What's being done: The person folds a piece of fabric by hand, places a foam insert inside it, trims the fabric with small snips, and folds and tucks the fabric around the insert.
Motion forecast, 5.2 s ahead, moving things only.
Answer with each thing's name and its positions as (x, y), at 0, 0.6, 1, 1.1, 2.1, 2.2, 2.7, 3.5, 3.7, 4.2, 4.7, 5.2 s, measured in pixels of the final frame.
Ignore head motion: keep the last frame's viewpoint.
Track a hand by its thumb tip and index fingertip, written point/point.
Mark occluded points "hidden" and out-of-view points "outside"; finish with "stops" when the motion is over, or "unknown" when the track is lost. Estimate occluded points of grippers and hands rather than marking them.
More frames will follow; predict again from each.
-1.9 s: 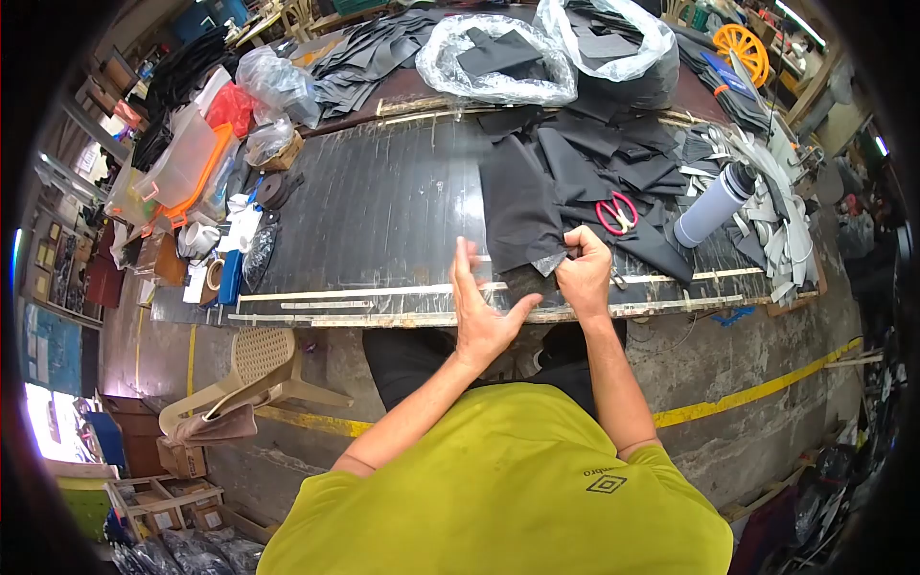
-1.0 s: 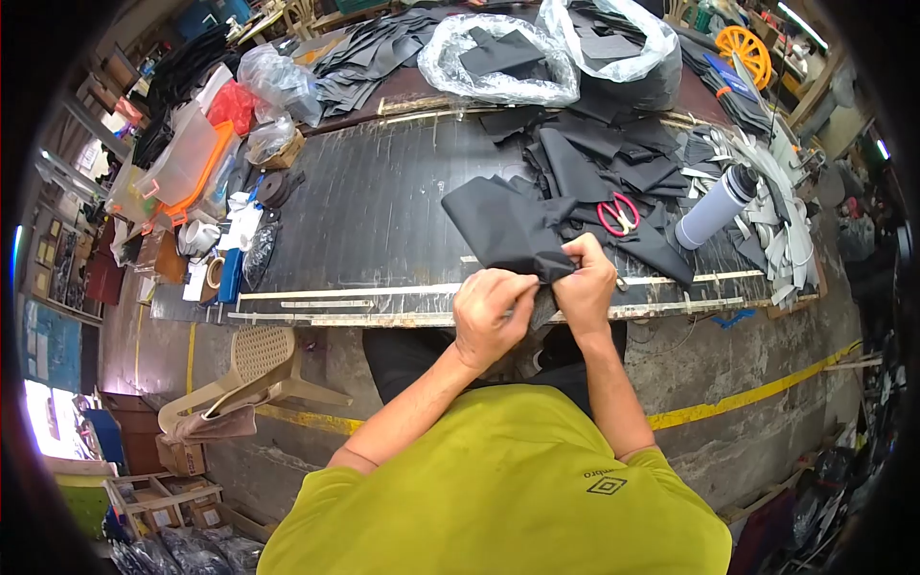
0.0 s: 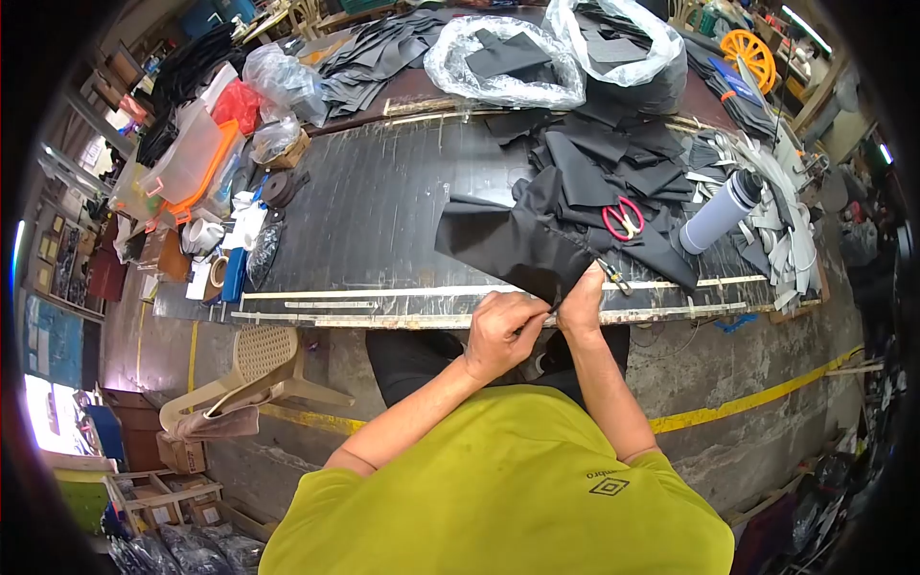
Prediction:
dark gray fabric piece with tab: (517, 244) (517, 269) (517, 268) (517, 275) (563, 311) (563, 316) (570, 315) (579, 325) (581, 327) (582, 326) (582, 319) (534, 333)
left hand: (540, 314)/(543, 308) (551, 347)/(557, 340) (551, 344)/(558, 338) (553, 347)/(559, 341) (528, 324)/(530, 291) (531, 316)/(535, 299) (541, 309)/(543, 292) (542, 331)/(558, 321) (538, 328)/(554, 317) (542, 332)/(558, 326) (543, 336)/(548, 314) (519, 298)/(530, 285)
right hand: (548, 260)/(551, 244) (555, 260)/(546, 238) (550, 264)/(557, 247) (544, 265)/(553, 245) (552, 286)/(562, 267) (550, 292)/(558, 272) (560, 296)/(566, 280) (564, 297)/(576, 274) (559, 306)/(565, 278) (563, 305)/(572, 276) (571, 293)/(574, 269) (553, 301)/(549, 284)

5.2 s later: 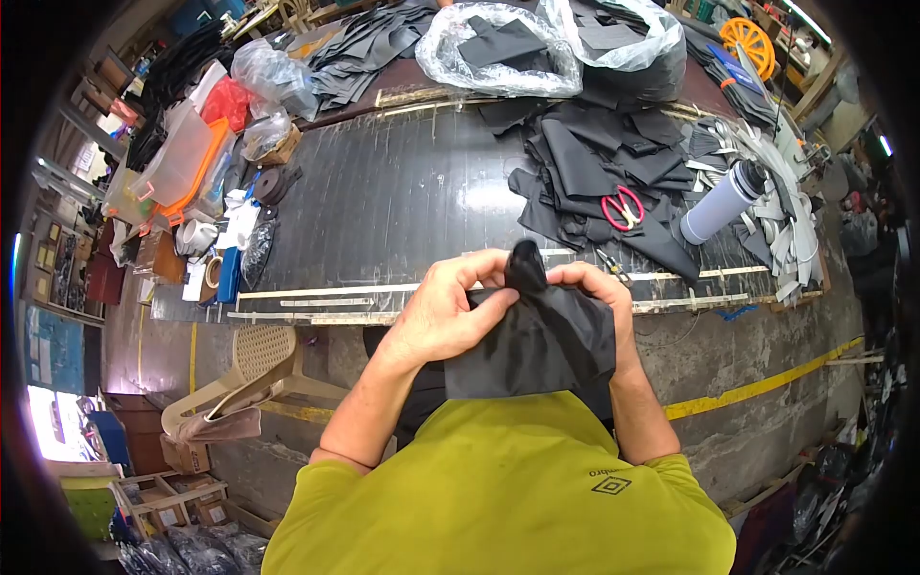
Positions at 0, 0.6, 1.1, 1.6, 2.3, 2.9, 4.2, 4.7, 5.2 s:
dark gray fabric piece with tab: (532, 333) (523, 311) (520, 311) (526, 280) (501, 322) (508, 266) (501, 309) (502, 288) (501, 294)
left hand: (516, 298)/(527, 284) (509, 268)/(512, 269) (514, 283)/(520, 275) (498, 278)/(510, 267) (491, 269)/(486, 269) (507, 277)/(498, 237) (458, 292)/(454, 295) (447, 256)/(443, 231) (517, 316)/(498, 269)
right hand: (552, 300)/(547, 282) (554, 308)/(551, 298) (553, 290)/(546, 283) (539, 295)/(552, 236) (521, 286)/(523, 278) (530, 292)/(520, 257) (552, 294)/(555, 299) (540, 252)/(543, 254) (470, 272)/(483, 228)

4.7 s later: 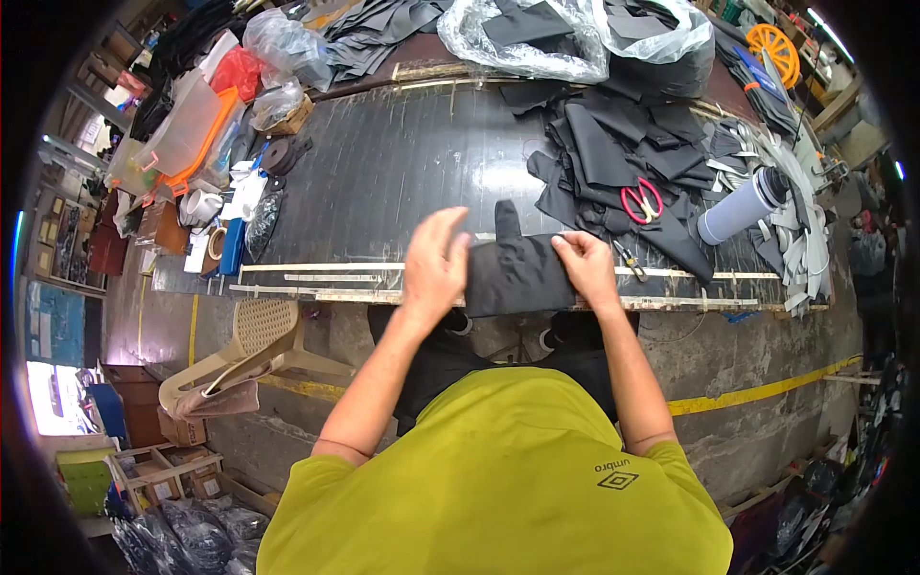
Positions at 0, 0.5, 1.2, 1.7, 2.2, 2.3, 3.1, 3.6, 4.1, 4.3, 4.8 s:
dark gray fabric piece with tab: (517, 273) (515, 279) (524, 200) outside (522, 30) stops
dark gray fabric piece with tab: (595, 149) (595, 149) (595, 149) (595, 149) (595, 149) (595, 149) (556, 171) (543, 200) (525, 217) stops
small black and yellow snips: (628, 259) (628, 259) (628, 259) (628, 259) hidden hidden hidden hidden (635, 265) (607, 280) (555, 269)
left hand: (463, 237)/(461, 210) (529, 303)/(513, 253) (500, 288)/(485, 241) (500, 267)/(480, 229) (500, 266)/(480, 228) (500, 266)/(480, 228) (509, 212)/(508, 196) (548, 244)/(544, 237) (521, 235)/(516, 232) (520, 231)/(508, 229) (531, 234)/(510, 228)
right hand: (558, 239)/(559, 241) (484, 254)/(500, 210) (564, 197)/(577, 176) outside (626, 153)/(628, 148) (631, 187)/(629, 171) (610, 190)/(605, 179) (608, 200)/(598, 192) (634, 269)/(639, 259) (614, 271)/(597, 261) (562, 254)/(539, 274)

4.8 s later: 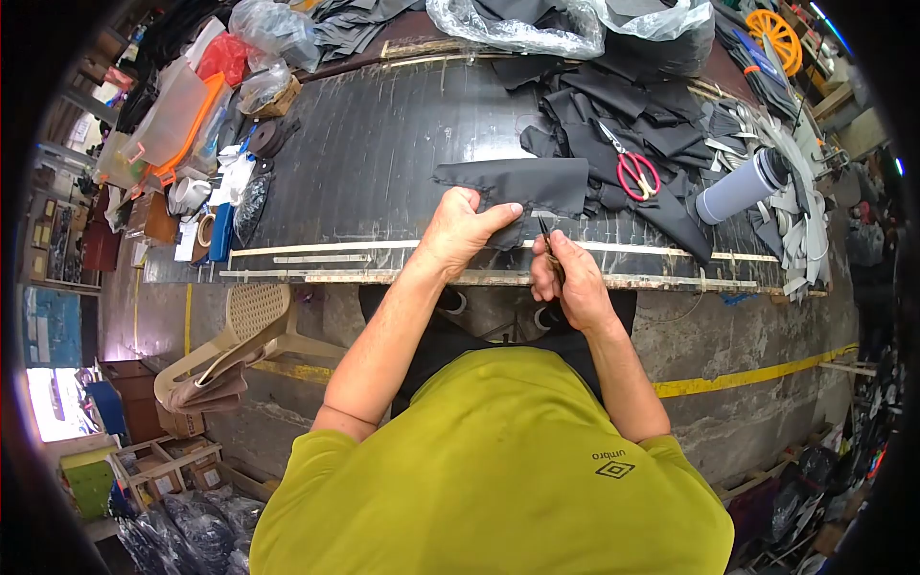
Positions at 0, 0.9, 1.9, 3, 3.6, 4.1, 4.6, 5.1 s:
dark gray fabric piece with tab: (517, 188) (521, 191) (526, 201) (502, 211) (481, 174) (492, 180) (500, 193) (502, 195)
small black and yellow snips: (549, 244) (549, 243) (547, 246) (580, 216) (543, 254) (533, 237) (537, 242) (536, 246)
left hand: (524, 208)/(502, 202) (528, 211)/(510, 202) (526, 221)/(517, 210) (483, 204)/(489, 201) (491, 195)/(497, 192) (487, 198)/(522, 214) (495, 213)/(523, 225) (493, 215)/(521, 228)
right hand: (557, 230)/(532, 250) (554, 220)/(535, 249) (550, 224)/(538, 254) (563, 234)/(577, 240) (548, 228)/(526, 249) (541, 213)/(520, 237) (542, 215)/(525, 241) (541, 219)/(525, 247)

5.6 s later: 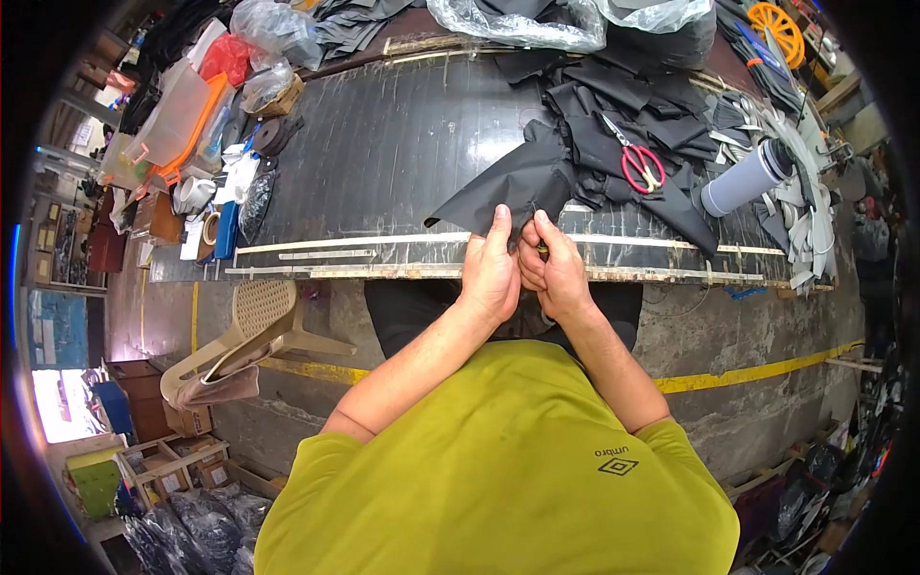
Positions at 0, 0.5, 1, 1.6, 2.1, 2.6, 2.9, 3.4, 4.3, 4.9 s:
dark gray fabric piece with tab: (507, 188) (510, 189) (490, 177) (484, 184) (502, 204) (504, 181) (505, 191) (501, 194) (505, 193) (515, 199)
small black and yellow snips: (540, 241) (540, 241) (575, 219) (554, 210) (513, 164) (544, 174) (547, 207) (549, 236) (541, 224) (552, 235)
left hand: (494, 205)/(521, 209) (499, 209)/(517, 209) (467, 187)/(490, 186) (489, 209)/(471, 190) (485, 183)/(471, 158) (502, 181)/(499, 171) (494, 224)/(500, 221) (513, 228)/(508, 226) (527, 225)/(520, 224) (522, 224)/(518, 226)
right hand: (544, 211)/(531, 241) (544, 211)/(532, 242) (567, 215)/(552, 231) (539, 206)/(536, 200) (509, 172)/(514, 154) (525, 171)/(528, 168) (535, 203)/(538, 192) (541, 240)/(550, 227) (541, 227)/(546, 218) (545, 238)/(558, 234)

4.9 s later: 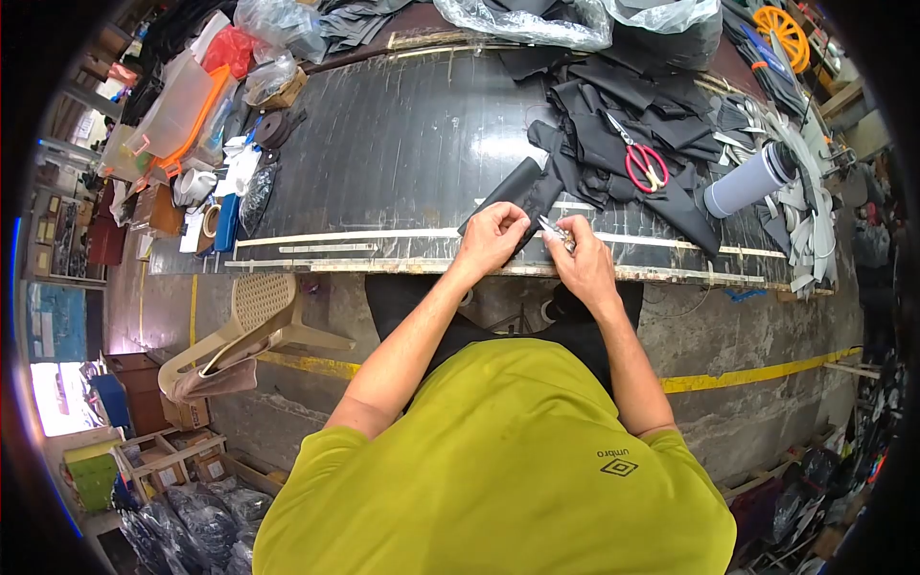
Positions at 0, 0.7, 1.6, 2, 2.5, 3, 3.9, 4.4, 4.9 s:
dark gray fabric piece with tab: (519, 196) (520, 195) (521, 199) (497, 211) (502, 225) (523, 209) (489, 199) (491, 217) (509, 230)
small black and yellow snips: (556, 231) (547, 238) (614, 229) stops
left hand: (525, 221)/(521, 222) (525, 218)/(523, 222) (516, 222)/(501, 192) (487, 195)/(496, 191) (466, 189)/(462, 187) (530, 225)/(511, 209) (491, 219)/(474, 190) (492, 218)/(470, 209) (503, 234)/(502, 213)
right hand: (549, 235)/(562, 231) (537, 237)/(551, 234) (606, 228)/(623, 209) (587, 215)/(592, 180) (543, 218)/(533, 218) (522, 233)/(530, 225) (505, 237)/(511, 225) (516, 232)/(512, 215) (513, 225)/(520, 215)

